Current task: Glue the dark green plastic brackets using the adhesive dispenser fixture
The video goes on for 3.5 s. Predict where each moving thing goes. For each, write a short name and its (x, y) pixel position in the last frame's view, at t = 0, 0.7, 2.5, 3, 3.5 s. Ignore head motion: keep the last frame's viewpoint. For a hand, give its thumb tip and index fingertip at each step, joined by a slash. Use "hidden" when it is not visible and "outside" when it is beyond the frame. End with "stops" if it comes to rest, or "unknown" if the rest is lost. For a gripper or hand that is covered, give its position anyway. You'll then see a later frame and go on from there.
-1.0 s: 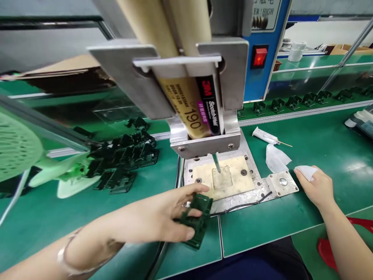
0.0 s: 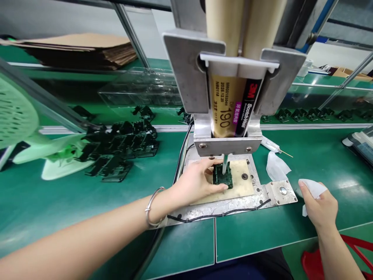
white wiping cloth: (312, 189) (299, 186) (304, 185) stops
left hand: (228, 185)/(223, 165) (159, 198)/(164, 196) unknown
right hand: (301, 181)/(301, 186) (282, 183)/(289, 183) (294, 180)/(294, 177) (295, 179)/(294, 180) (286, 181)/(291, 180)

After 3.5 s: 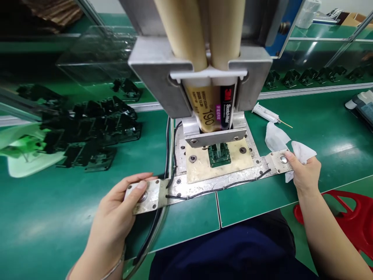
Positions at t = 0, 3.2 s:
white wiping cloth: (302, 152) (312, 219)
dark green plastic bracket: (219, 154) (206, 259)
left hand: (151, 179)/(151, 176) outside/(190, 220)
right hand: (285, 151)/(289, 149) (294, 233)/(293, 204)

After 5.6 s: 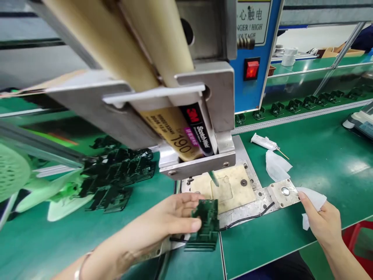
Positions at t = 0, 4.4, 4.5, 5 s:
white wiping cloth: (312, 199) (306, 188) stops
right hand: (298, 194)/(295, 192) (288, 184)/(297, 193) (287, 184)/(293, 184) (287, 183)/(293, 179)

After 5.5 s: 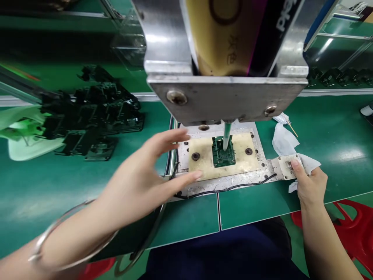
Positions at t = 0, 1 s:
dark green plastic bracket: (223, 152) (184, 195)

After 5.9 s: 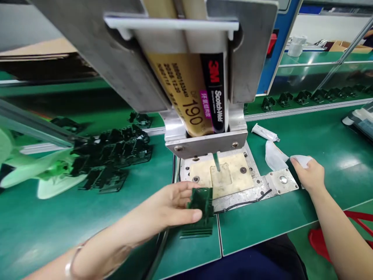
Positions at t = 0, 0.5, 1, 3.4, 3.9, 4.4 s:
white wiping cloth: (301, 161) (302, 161) (298, 175) (290, 171) (297, 172) (303, 172)
right hand: (292, 158)/(294, 164) (292, 157)/(294, 163) (281, 175)/(284, 171) (275, 172)/(276, 166) unknown

